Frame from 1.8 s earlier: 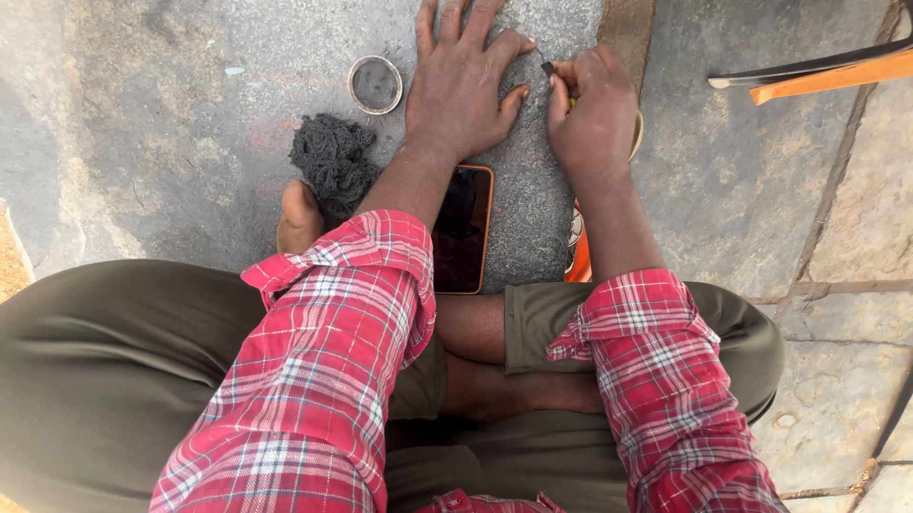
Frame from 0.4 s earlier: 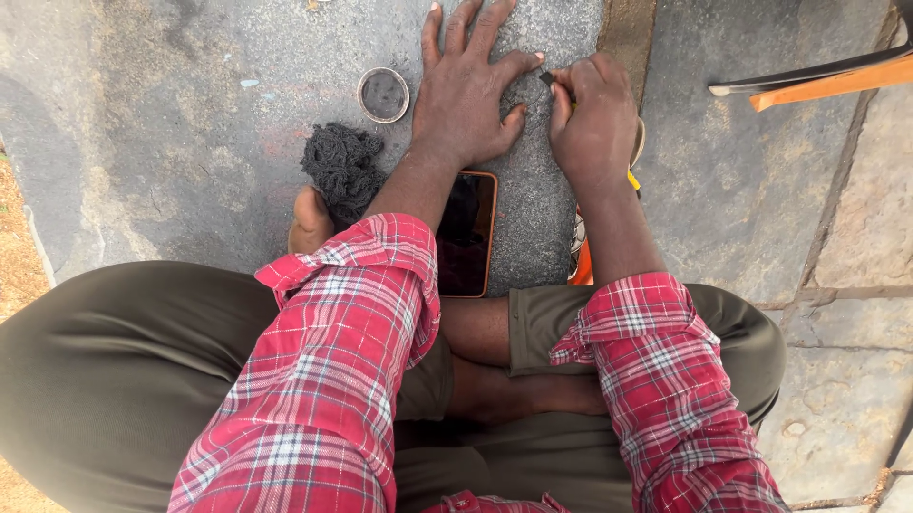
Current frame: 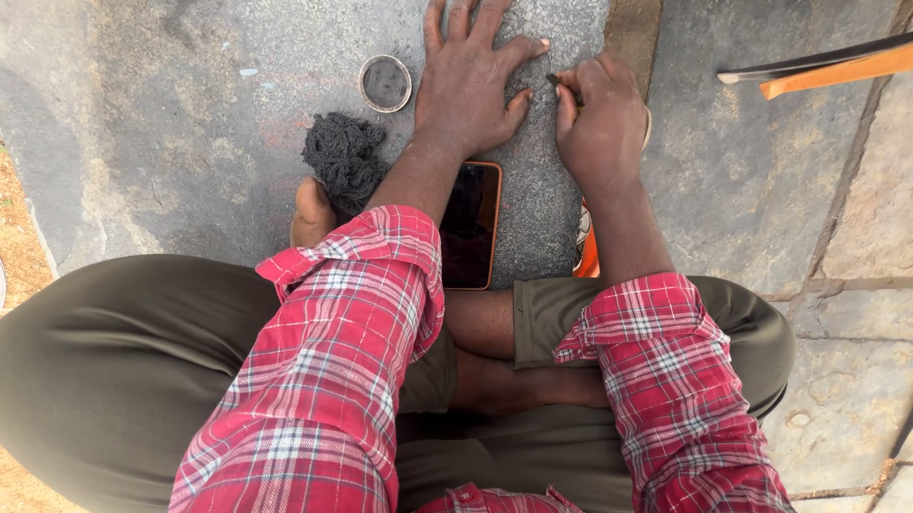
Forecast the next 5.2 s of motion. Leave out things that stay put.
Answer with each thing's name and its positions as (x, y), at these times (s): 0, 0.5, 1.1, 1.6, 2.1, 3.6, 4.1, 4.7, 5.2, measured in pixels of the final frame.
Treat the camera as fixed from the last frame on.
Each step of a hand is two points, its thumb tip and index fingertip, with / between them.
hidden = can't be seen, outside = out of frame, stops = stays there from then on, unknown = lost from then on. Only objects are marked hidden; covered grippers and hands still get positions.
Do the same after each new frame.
yellow utility knife: (575, 108) (578, 95) (571, 93) (596, 124) (592, 122) (572, 97) (591, 131) (595, 126) (602, 125)
left hand: (527, 91)/(538, 45) (529, 88)/(537, 42) (538, 83)/(524, 35) (527, 81)/(535, 31) (524, 83)/(529, 40) stops
right hand: (561, 89)/(570, 87) (566, 75)/(573, 75) (558, 75)/(564, 76) (559, 73)/(563, 74) (558, 74)/(566, 75) (562, 83)/(566, 86) (547, 84)/(552, 79) (551, 75)/(554, 75) (560, 75)/(564, 74)

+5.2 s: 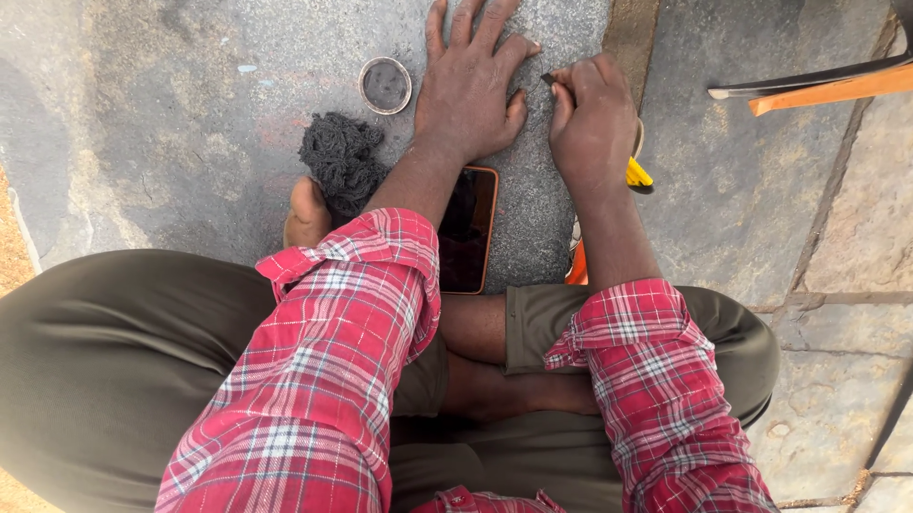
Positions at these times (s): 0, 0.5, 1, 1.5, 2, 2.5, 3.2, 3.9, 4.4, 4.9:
yellow utility knife: (599, 135) (596, 137) (589, 143) (598, 126) (588, 142) (594, 132) (577, 139) (646, 178) (672, 151) (628, 167)
thin metal ring: (525, 73) (528, 75) (520, 73) (521, 72) (517, 74) (518, 70) (567, 37) (592, 125) (575, 135) (605, 124)
left hand: (519, 89)/(528, 46) (512, 98)/(528, 45) (514, 98)/(520, 49) (520, 98)/(518, 44) (500, 100)/(516, 47) (512, 98)/(517, 44) (597, 11)/(576, 8) (575, 135)/(567, 129) (560, 123)/(577, 102) (584, 122)/(584, 107)
right hand: (559, 85)/(562, 84) (561, 84)/(565, 87) (545, 96)/(549, 92) (554, 77)/(559, 78) (543, 97)/(549, 96) (554, 79)/(560, 79) (618, 64)/(615, 57) (647, 108)/(631, 96) (697, 69)/(703, 55) (632, 101)/(649, 102)

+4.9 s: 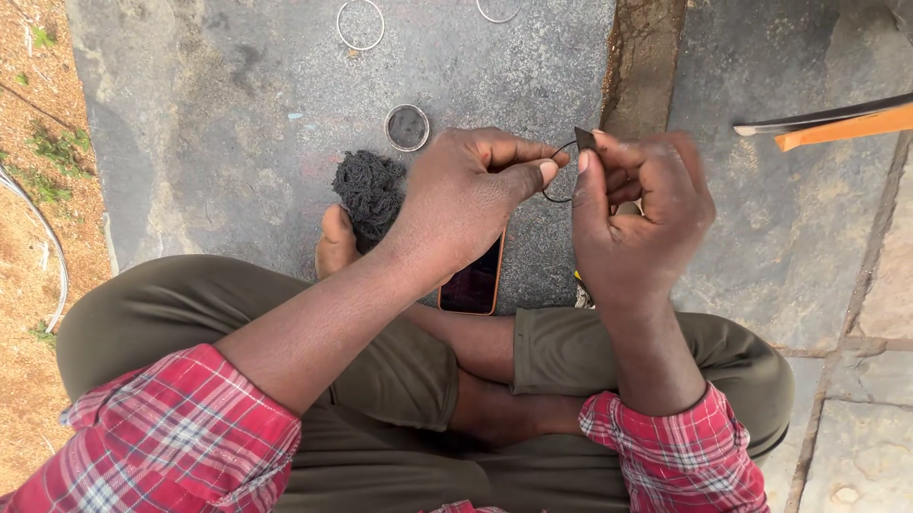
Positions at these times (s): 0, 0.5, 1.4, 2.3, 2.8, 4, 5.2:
yellow utility knife: (588, 207) (567, 207) (561, 232) (573, 218) (587, 229) (563, 224) (560, 224)
thin metal ring: (569, 171) (562, 168) (562, 173) (569, 151) (558, 145) (559, 172) (551, 170)
left hand: (548, 170)/(554, 158) (538, 166)/(554, 145) (539, 167)/(557, 156) (549, 156)/(563, 130) (525, 138)/(538, 124) (540, 155)/(559, 149) (541, 186)/(557, 145)
right hand: (587, 153)/(600, 154) (565, 154)/(572, 152) (557, 167)/(568, 169) (575, 152)/(587, 147) (604, 148)/(617, 152) (561, 163)/(572, 161) (557, 160)/(567, 161)

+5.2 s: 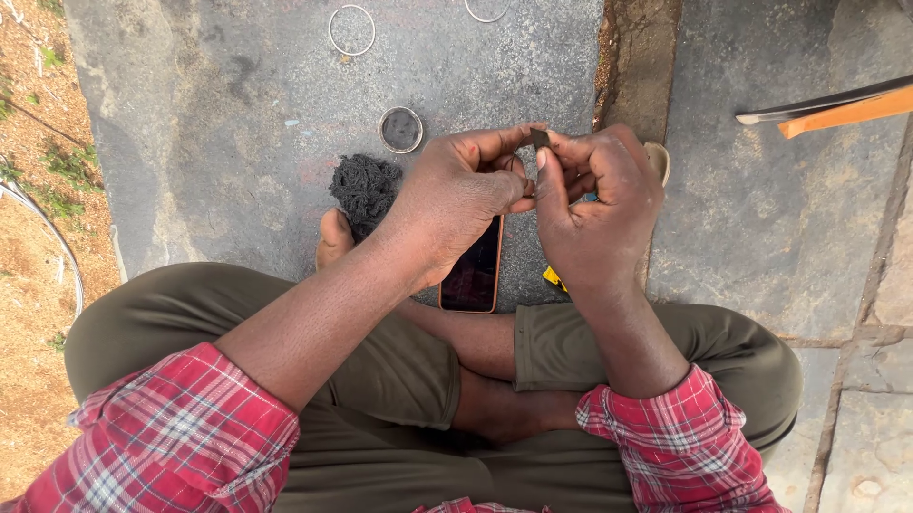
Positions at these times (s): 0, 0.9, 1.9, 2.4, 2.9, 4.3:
yellow utility knife: (549, 217) (552, 223) (601, 201) (651, 192) (654, 201) (569, 213)
left hand: (529, 179)/(545, 138) (526, 162)/(552, 131) (514, 152)/(547, 140) (517, 157)/(550, 150) (517, 158)/(552, 157) (534, 158)/(556, 130)
right hand: (544, 153)/(554, 154) (566, 143)/(575, 141) (595, 163)/(593, 162) (632, 129)/(630, 119) (728, 170)/(732, 158) (574, 144)/(586, 139)

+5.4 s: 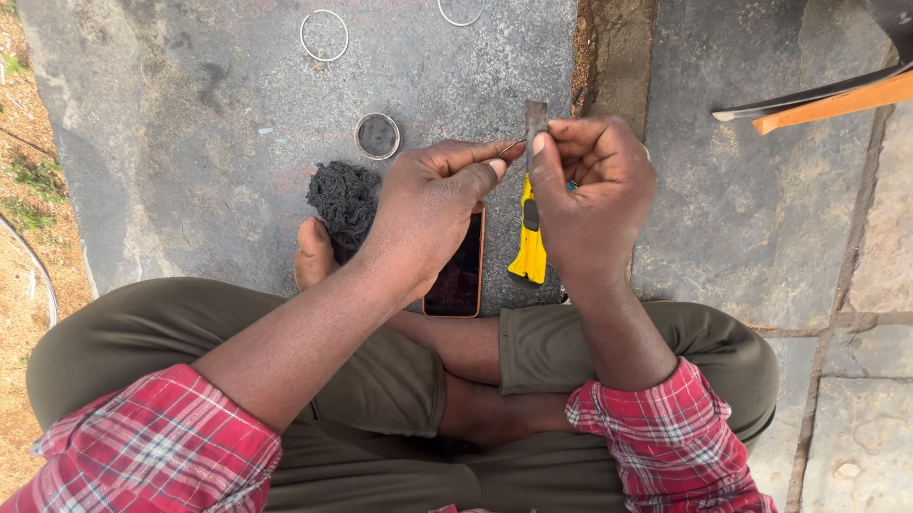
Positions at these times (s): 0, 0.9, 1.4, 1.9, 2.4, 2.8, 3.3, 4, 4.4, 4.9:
yellow utility knife: (532, 200) (540, 200) (531, 208) (565, 200) (613, 182) (544, 214) (542, 212) (545, 215) (524, 229) (554, 227)
thin metal ring: (514, 154) (512, 158) (516, 162) (509, 169) (521, 169) (518, 168) (508, 174) (521, 181) (519, 181) (527, 180)
left hand: (497, 168)/(515, 151) (487, 153)/(502, 143) (492, 156)/(498, 148) (491, 151)/(501, 147) (498, 150)/(508, 145) (496, 153)/(512, 136) (488, 151)/(518, 147) (500, 160)/(522, 155) stops
right hand: (542, 138)/(553, 136) (517, 162)/(524, 153) (505, 169)/(516, 165) (546, 156)/(555, 151) (679, 116)/(695, 119) (524, 166)/(534, 158) (531, 160)/(541, 164) (529, 163)/(541, 164) (522, 159)/(535, 171) (564, 151)/(577, 154)

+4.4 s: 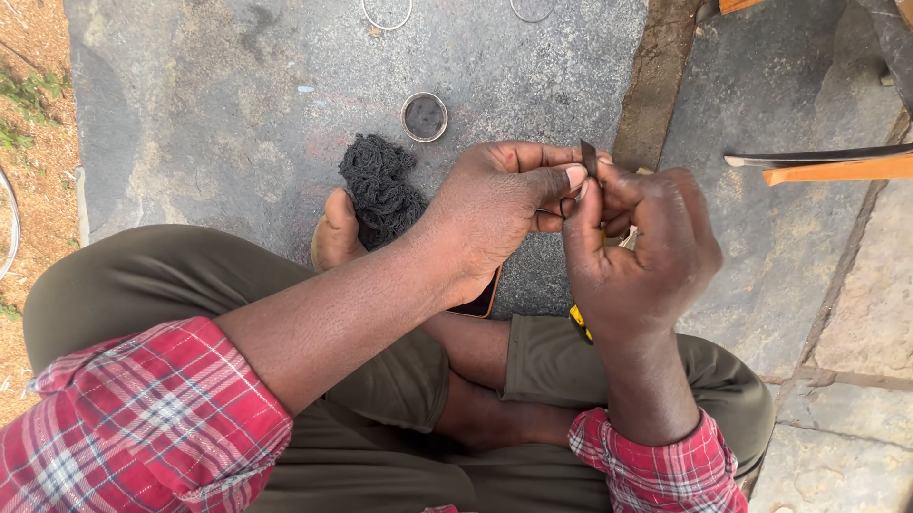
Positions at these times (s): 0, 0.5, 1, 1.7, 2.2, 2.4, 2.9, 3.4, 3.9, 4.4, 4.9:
yellow utility knife: (589, 242) (618, 244) (594, 237) (613, 222) (598, 267) (598, 258) (621, 258) (619, 265) (617, 262) (595, 225) (665, 206)
thin metal ring: (589, 192) (597, 193) (588, 183) (583, 187) (560, 148) (583, 136) (605, 165) (630, 196) (621, 186) (606, 187) (588, 153)
left hand: (577, 166)/(594, 171) (580, 172)/(591, 157) (561, 177)/(576, 112) (558, 175)/(572, 110) (546, 143)/(560, 138) (559, 133)/(563, 132) (566, 133)/(569, 152) (609, 258)/(618, 76) (645, 253)/(667, 97) (593, 208)/(572, 194) (566, 139)/(556, 138)
right hand: (601, 171)/(615, 186) (643, 171)/(659, 176) (604, 168)/(615, 168) (618, 160)/(627, 163) (612, 194)/(607, 177) (623, 187)/(626, 165) (647, 188)/(634, 170) (670, 183)/(656, 177) (684, 190)/(659, 178) (654, 147)/(635, 143) (694, 143)/(702, 134)

